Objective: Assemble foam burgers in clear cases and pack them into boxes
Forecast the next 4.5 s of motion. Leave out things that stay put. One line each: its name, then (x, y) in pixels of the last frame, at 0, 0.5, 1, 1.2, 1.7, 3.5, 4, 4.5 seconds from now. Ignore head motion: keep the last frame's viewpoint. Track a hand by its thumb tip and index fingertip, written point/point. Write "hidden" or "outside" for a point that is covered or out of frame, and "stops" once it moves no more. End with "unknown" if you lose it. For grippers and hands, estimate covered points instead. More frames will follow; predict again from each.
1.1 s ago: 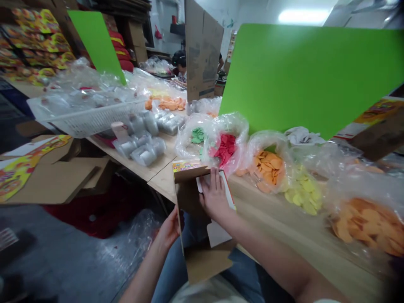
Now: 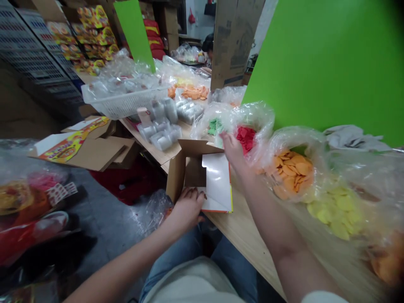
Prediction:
burger-print cardboard display box: (202, 177) (201, 182) (203, 180) (203, 179) (203, 180) hidden hidden (334, 244)
left hand: (210, 218)/(210, 198) (186, 215)/(179, 209) (201, 198)/(202, 183) (198, 194)/(201, 182) (175, 188)/(182, 184) unknown
right hand: (223, 138)/(219, 141) (204, 164)/(210, 153) (206, 162)/(209, 153) (207, 162)/(210, 151) (235, 166)/(234, 159) unknown

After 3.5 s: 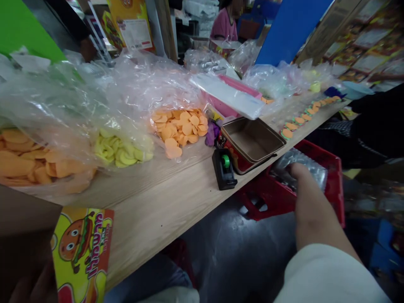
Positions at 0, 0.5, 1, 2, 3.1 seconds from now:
burger-print cardboard display box: hidden hidden outside (48, 266) (41, 274)
clear plastic insert tray: (303, 168) hidden hidden (52, 292) outside

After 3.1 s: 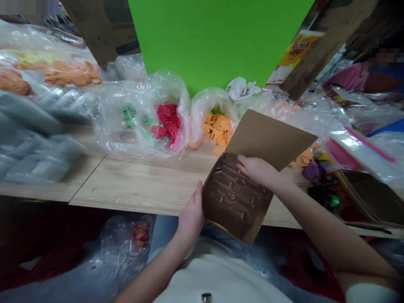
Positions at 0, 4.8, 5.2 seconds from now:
burger-print cardboard display box: (246, 185) (80, 72) (80, 72)
stack of clear clamshell cases: hidden (202, 185) (201, 176)
left hand: (198, 206)/(199, 183) (195, 211)/(198, 202) (202, 201)/(202, 200)
right hand: (238, 167)/(241, 167) (208, 176)/(209, 173) (231, 184)/(229, 180)

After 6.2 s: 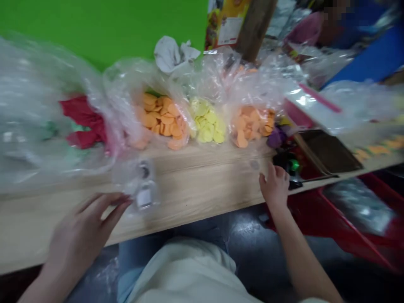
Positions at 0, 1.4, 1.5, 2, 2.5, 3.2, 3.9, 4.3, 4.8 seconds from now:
stack of clear clamshell cases: (144, 185) (134, 189) (125, 190) (128, 193) (117, 189) (130, 192) (128, 191) (128, 187) (51, 227)
clear clamshell case: (259, 172) (266, 177) stops
clear clamshell case: hidden hidden hidden hidden hidden (199, 180) (214, 183) (209, 176) (209, 176)
clear clamshell case: hidden hidden hidden hidden hidden (172, 184) (172, 184) (186, 179) (140, 187)
left hand: (130, 205)/(126, 201) (140, 220)/(142, 216) (134, 220)/(134, 217) (110, 217)/(111, 212) (126, 221)/(121, 218) (127, 226)/(133, 218) (165, 191)/(175, 184) (151, 207)/(144, 185) (50, 259)/(21, 242)
right hand: (261, 176)/(268, 165) (191, 189)/(185, 184) (153, 196)/(151, 193) (135, 199)/(137, 202) (125, 189)/(127, 182) (184, 194)/(181, 181) (208, 205)/(210, 185) (193, 189)/(192, 176) (84, 219)/(85, 198)

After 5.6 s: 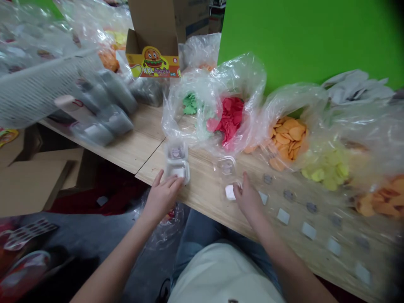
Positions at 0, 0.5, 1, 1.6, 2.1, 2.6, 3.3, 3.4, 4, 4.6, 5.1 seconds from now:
stack of clear clamshell cases: (177, 163) (187, 166) (181, 165) (179, 167) (181, 166) (154, 159) (153, 157) (155, 156) (153, 156) (128, 146) (136, 146)
clear clamshell case: (228, 178) (266, 189) (239, 185) stops
clear clamshell case: hidden (239, 183) (227, 178) (215, 183) (205, 187) (218, 186) stops
clear clamshell case: hidden hidden hidden hidden hidden hidden hidden hidden hidden (161, 158) (152, 150)
left hand: (182, 188)/(187, 180) (200, 183)/(203, 182) (171, 185)/(175, 169) (160, 187)/(148, 164) (173, 191)/(180, 185) (133, 155)/(136, 153) (123, 174)/(115, 158) (115, 177)/(110, 166) (141, 176)/(150, 170) (102, 148)/(106, 145) (128, 167)/(131, 155)
right hand: (236, 184)/(244, 172) (240, 188)/(239, 177) (184, 191)/(185, 173) (173, 183)/(175, 182) (198, 175)/(193, 170) (192, 195)/(191, 194) (144, 185)/(146, 175) (143, 175)/(145, 173) (146, 138)/(148, 142) (147, 173)/(148, 176) (134, 172)/(139, 154)

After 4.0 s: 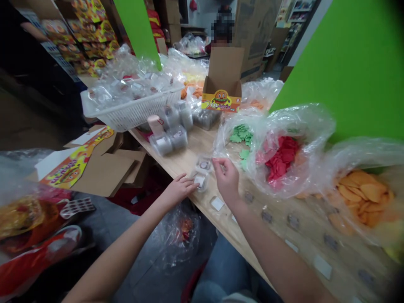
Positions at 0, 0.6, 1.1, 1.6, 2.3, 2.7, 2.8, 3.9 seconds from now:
stack of clear clamshell cases: (201, 173) (189, 161) (189, 161) (175, 144) hidden hidden hidden hidden
clear clamshell case: (265, 226) (265, 226) (265, 226) (265, 226) (265, 226) (265, 226) (265, 226) (340, 260)
clear clamshell case: (243, 207) (243, 207) (243, 207) (243, 207) (243, 207) (267, 230) (296, 235) (309, 244)
clear clamshell case: (222, 195) (222, 195) (222, 195) (222, 195) (222, 195) (222, 195) (222, 195) (253, 221)
clear clamshell case: hidden (224, 196) (224, 196) (224, 196) (224, 196) (224, 196) (224, 196) (247, 208)
clear clamshell case: hidden (207, 178) (204, 169) (207, 186) (225, 194) stops
clear clamshell case: hidden hidden hidden hidden (182, 169) (195, 171) (207, 185) (207, 185)
clear clamshell case: hidden hidden hidden hidden hidden (183, 162) (194, 170) (194, 169)
left hand: (192, 191)/(200, 187) (178, 162)/(180, 159) (182, 179)/(186, 169) (155, 160)/(162, 153) (176, 160)/(175, 156) (189, 170)/(186, 159) (191, 172)/(189, 161) (276, 270)/(286, 242)
right hand: (216, 162)/(214, 165) (196, 189)/(196, 192) (190, 186)/(197, 171) (200, 173)/(197, 173) (168, 181)/(168, 179) (263, 280)/(250, 264) (282, 295)/(270, 275) (301, 274)/(306, 250)

